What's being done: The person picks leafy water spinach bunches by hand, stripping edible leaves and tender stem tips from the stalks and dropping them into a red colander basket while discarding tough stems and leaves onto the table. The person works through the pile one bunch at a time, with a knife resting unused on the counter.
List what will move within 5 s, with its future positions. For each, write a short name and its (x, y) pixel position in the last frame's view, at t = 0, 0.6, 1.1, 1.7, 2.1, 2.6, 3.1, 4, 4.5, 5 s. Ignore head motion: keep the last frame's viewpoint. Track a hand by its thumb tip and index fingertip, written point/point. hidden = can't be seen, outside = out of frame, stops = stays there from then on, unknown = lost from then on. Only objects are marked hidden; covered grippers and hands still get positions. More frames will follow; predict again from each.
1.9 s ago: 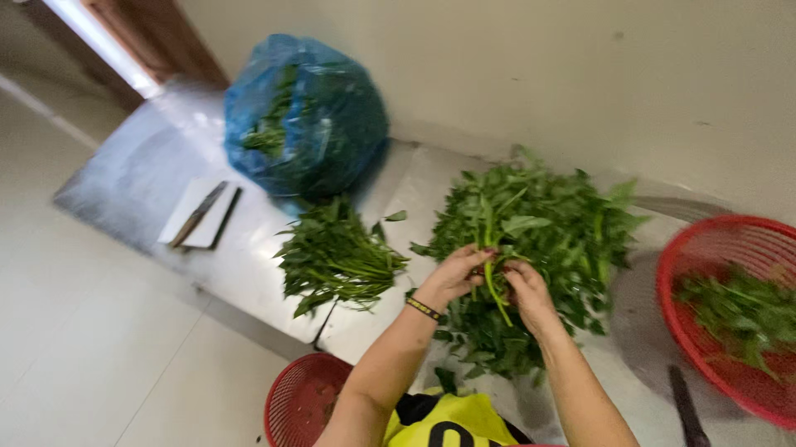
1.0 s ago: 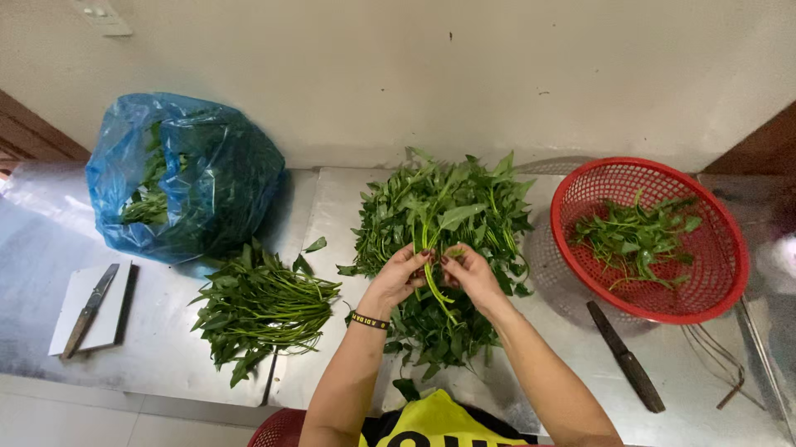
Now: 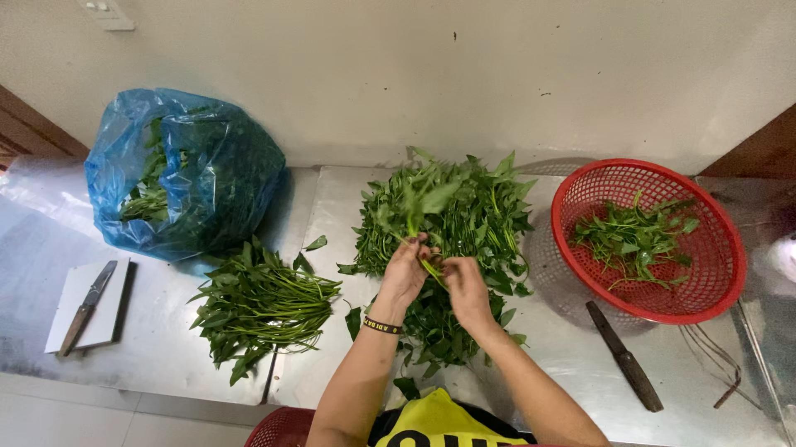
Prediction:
bunch of water spinach stalks: (418, 223) (385, 220) (408, 223) (438, 234) (419, 228) (455, 235) (445, 224) (476, 240) (454, 229) (455, 235)
water spinach sprig: hidden hidden hidden hidden hidden (503, 266) (500, 279) (507, 283) (542, 275) hidden
left hand: (415, 236)/(426, 234) (385, 238)/(395, 237) (420, 235)/(434, 233) (452, 254)/(455, 247) (434, 246)/(439, 241) (450, 259)/(448, 248) (463, 258)/(464, 249) (464, 250)/(479, 251) (460, 244)/(462, 240) (460, 256)/(454, 256)
right hand: (449, 265)/(447, 263) (479, 246)/(478, 240) (485, 243)/(487, 242) (494, 254)/(485, 244) (478, 252)/(487, 246) (501, 275)/(501, 261) (506, 285)/(499, 264) (494, 290)/(491, 294) (557, 298)/(555, 291) (513, 283)/(504, 278)

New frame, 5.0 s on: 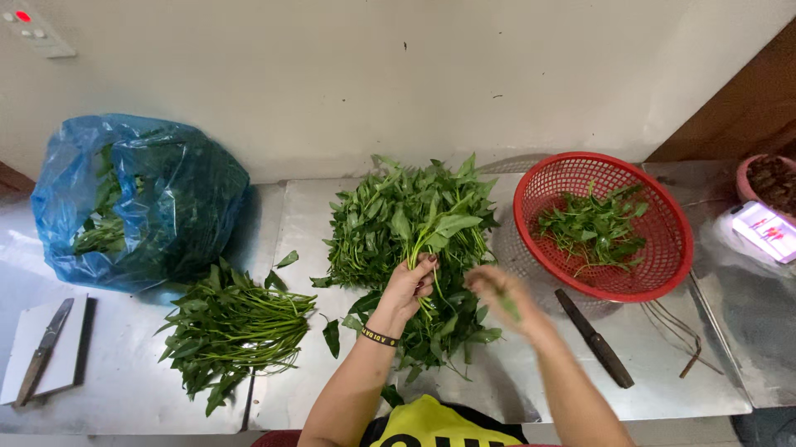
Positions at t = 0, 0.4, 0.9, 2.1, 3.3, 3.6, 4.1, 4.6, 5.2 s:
bunch of water spinach stalks: (424, 238) (397, 240) (367, 230) (363, 234) (346, 240) (351, 235) (359, 230) (428, 245) (411, 245)
water spinach sprig: hidden hidden hidden hidden (447, 294) (474, 286) (489, 286) (468, 276) (437, 282)
left hand: (431, 258)/(425, 259) (401, 252)/(401, 257) (373, 242)/(379, 239) (370, 245)/(377, 241) (353, 252)/(357, 245) (358, 249)/(363, 242) (365, 245)/(370, 239) (443, 275)/(441, 275) (427, 271)/(425, 273)
right hand: (485, 280)/(475, 276) (442, 301)/(441, 307) (532, 263)/(513, 246) (435, 328)/(442, 316) (456, 289)/(455, 286) (481, 274)/(480, 280) (509, 274)/(503, 270) (484, 273)/(480, 274) (450, 290)/(441, 264)

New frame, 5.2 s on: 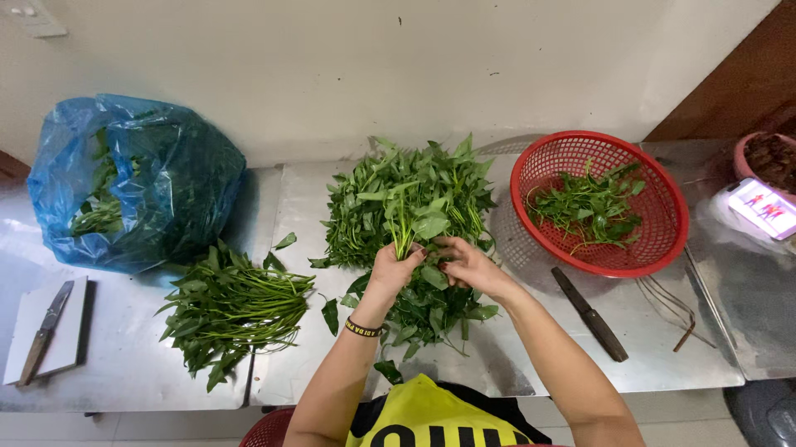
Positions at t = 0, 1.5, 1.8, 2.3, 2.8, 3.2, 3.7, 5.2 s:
bunch of water spinach stalks: (408, 223) (380, 228) (375, 224) (439, 255) (398, 245) (388, 232) (446, 244) (397, 235)
water spinach sprig: hidden (474, 264) (486, 263) (465, 288) hidden hidden hidden hidden
left hand: (424, 250)/(422, 251) (386, 247)/(392, 246) (383, 244)/(390, 243) (451, 275)/(452, 275) (407, 263)/(404, 257) (394, 253)/(400, 252) (456, 272)/(456, 273) (408, 258)/(417, 258)
right hand: (447, 268)/(438, 243) (478, 271)/(474, 255) (492, 259)/(488, 255) (469, 292)/(465, 283) (581, 235)/(580, 207) (497, 255)/(490, 242) (488, 252)/(482, 245) (476, 298)/(478, 295)

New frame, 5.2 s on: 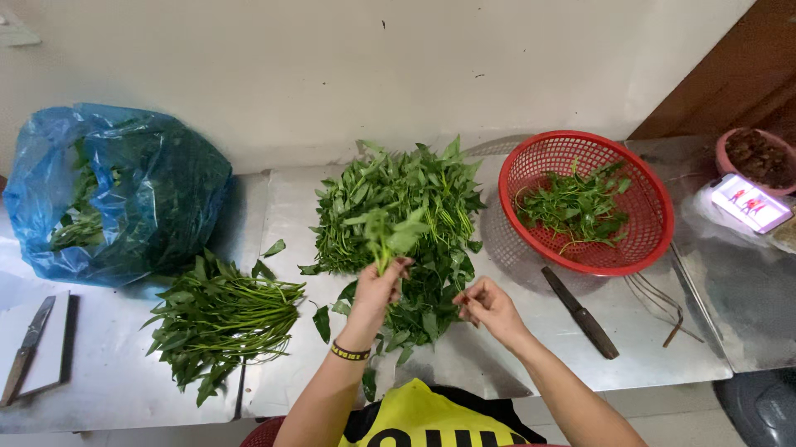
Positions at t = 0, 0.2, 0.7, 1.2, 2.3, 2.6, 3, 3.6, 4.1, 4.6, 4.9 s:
bunch of water spinach stalks: (387, 240) (411, 248) (397, 231) (365, 227) (394, 222) (387, 221) (395, 223) (369, 215) (351, 217) (374, 217) (379, 217)
left hand: (399, 262)/(408, 262) (423, 271)/(426, 273) (419, 258)/(420, 258) (378, 239)/(391, 232) (419, 244)/(420, 242) (405, 235)/(405, 236) (417, 244)/(417, 244) (388, 228)/(391, 230) (374, 225)/(377, 226) (395, 223)/(406, 223) (393, 224)/(407, 222)
right hand: (467, 300)/(469, 298) (447, 289)/(448, 286) (442, 298)/(444, 274) (499, 217)/(509, 205) (427, 250)/(427, 244) (441, 243)/(437, 241) (428, 247)/(427, 245) (412, 301)/(415, 289) (427, 223)/(437, 217) (431, 226)/(436, 221) (418, 221)/(427, 219)

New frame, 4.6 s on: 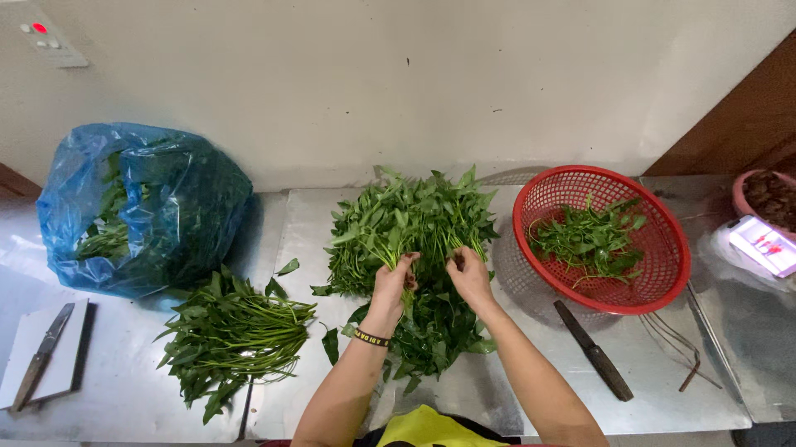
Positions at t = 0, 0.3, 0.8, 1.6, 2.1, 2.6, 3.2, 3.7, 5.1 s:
bunch of water spinach stalks: (388, 242) (393, 242) (403, 249) (371, 243) (376, 244) (398, 256) (376, 242) (377, 241) (398, 243)
left hand: (409, 249)/(419, 250) (407, 250)/(420, 249) (427, 268)/(428, 269) (388, 247)/(391, 256) (401, 252)/(414, 251) (424, 270)/(425, 271) (398, 249)/(401, 256) (393, 248)/(398, 252) (422, 265)/(425, 266)
right hand: (444, 254)/(449, 248) (431, 248)/(440, 246) (429, 290)/(436, 289) (449, 261)/(452, 257) (448, 275)/(456, 271) (425, 299)/(429, 292) (423, 300)/(421, 296) (436, 298)/(429, 287) (433, 272)/(434, 267)

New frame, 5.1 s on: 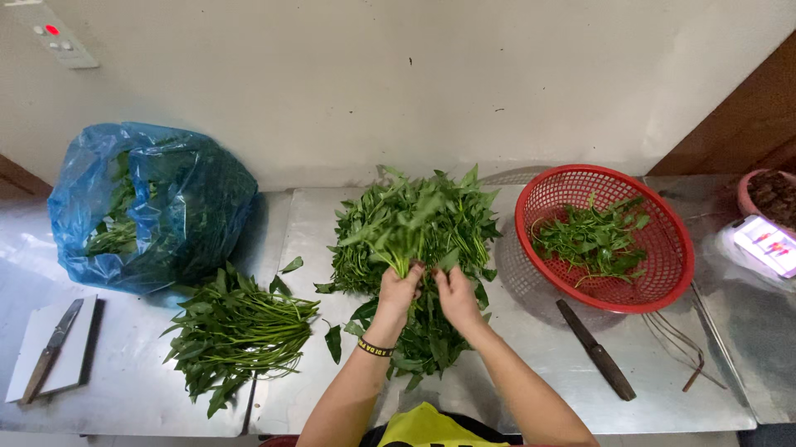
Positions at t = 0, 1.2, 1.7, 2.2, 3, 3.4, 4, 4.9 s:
bunch of water spinach stalks: (400, 241) (389, 231) (400, 231) (399, 236) (357, 237) (356, 239) (359, 239) (366, 239)
water spinach sprig: hidden hidden hidden hidden hidden (463, 243) (557, 229) hidden
left hand: (424, 263)/(427, 264) (411, 245)/(422, 246) (425, 251)/(426, 247) (416, 251)/(421, 261) (377, 239)/(386, 248) (376, 241)/(382, 244) (381, 242)/(381, 243) (384, 242)/(386, 245)
right hand: (436, 269)/(436, 265) (453, 233)/(451, 232) (427, 267)/(427, 274) (428, 271)/(423, 273) (449, 274)/(450, 265) (463, 250)/(460, 249) (554, 249)/(564, 239) (471, 267)/(469, 259)

